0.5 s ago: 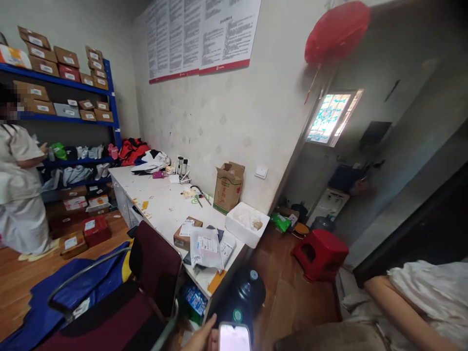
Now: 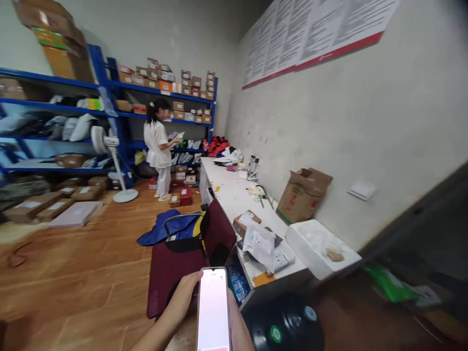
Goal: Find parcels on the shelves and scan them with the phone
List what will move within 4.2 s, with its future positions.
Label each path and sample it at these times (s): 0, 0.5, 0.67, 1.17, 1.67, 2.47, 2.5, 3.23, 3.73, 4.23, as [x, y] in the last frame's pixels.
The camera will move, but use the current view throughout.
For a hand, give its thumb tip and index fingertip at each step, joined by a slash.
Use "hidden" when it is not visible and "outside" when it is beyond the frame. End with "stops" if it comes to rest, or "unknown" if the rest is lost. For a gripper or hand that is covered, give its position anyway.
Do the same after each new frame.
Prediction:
smartphone: [214, 310] [110, 294] [68, 287] [56, 246] [84, 203] [81, 192] [80, 192] [69, 193] stops
left hand: [206, 272]/[212, 282] [115, 259]/[121, 257] [67, 249]/[83, 254] [45, 218]/[64, 224] unknown
right hand: [225, 295]/[210, 285] [123, 267]/[121, 261] [95, 261]/[97, 259] [76, 229]/[76, 233] [91, 191]/[88, 198] [74, 192]/[86, 185] [72, 191]/[85, 185] [55, 199]/[77, 186] [78, 185]/[74, 194] [83, 184]/[76, 193]

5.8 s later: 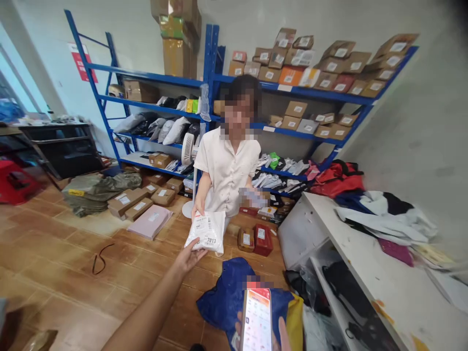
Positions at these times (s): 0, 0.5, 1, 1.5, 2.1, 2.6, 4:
smartphone: hidden [226, 263] [199, 271] [171, 276] [113, 292] [107, 291] [114, 278]
white mailer labeled 7013: [206, 232] [178, 246] [148, 252] [121, 260] [104, 259] [103, 255] [108, 258]
left hand: [199, 238]/[200, 236] [167, 253]/[160, 251] [136, 266]/[129, 263] [108, 275]/[101, 271] [106, 276]/[103, 273] [105, 274]/[103, 269] [103, 269]/[101, 266]

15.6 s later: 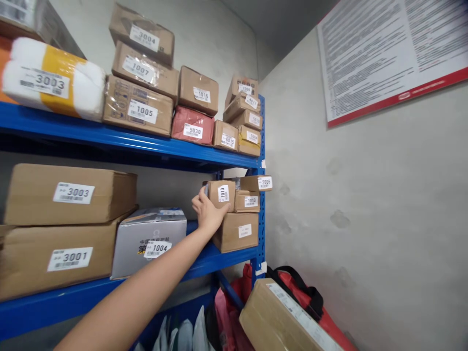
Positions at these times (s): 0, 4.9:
left hand: [228, 206]/[207, 188] outside

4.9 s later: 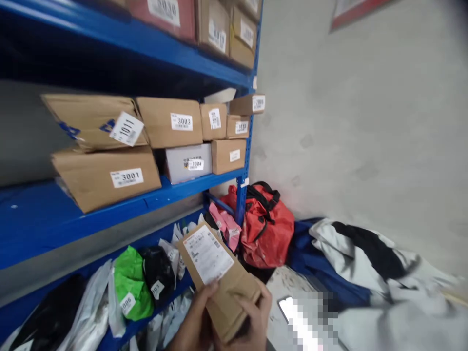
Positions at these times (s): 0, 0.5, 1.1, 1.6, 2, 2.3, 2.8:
smartphone: [298, 324] [286, 316] [275, 311] [236, 311] [235, 305] [232, 308] [228, 309]
flat brown box with shipping label: [218, 278] [204, 287] [202, 299] [191, 307] [189, 312] stops
left hand: [211, 280]/[222, 277] [194, 298]/[187, 268] [190, 310]/[187, 277] [183, 315]/[181, 290] [183, 319]/[180, 291] [180, 324]/[179, 292] [175, 331]/[177, 291]

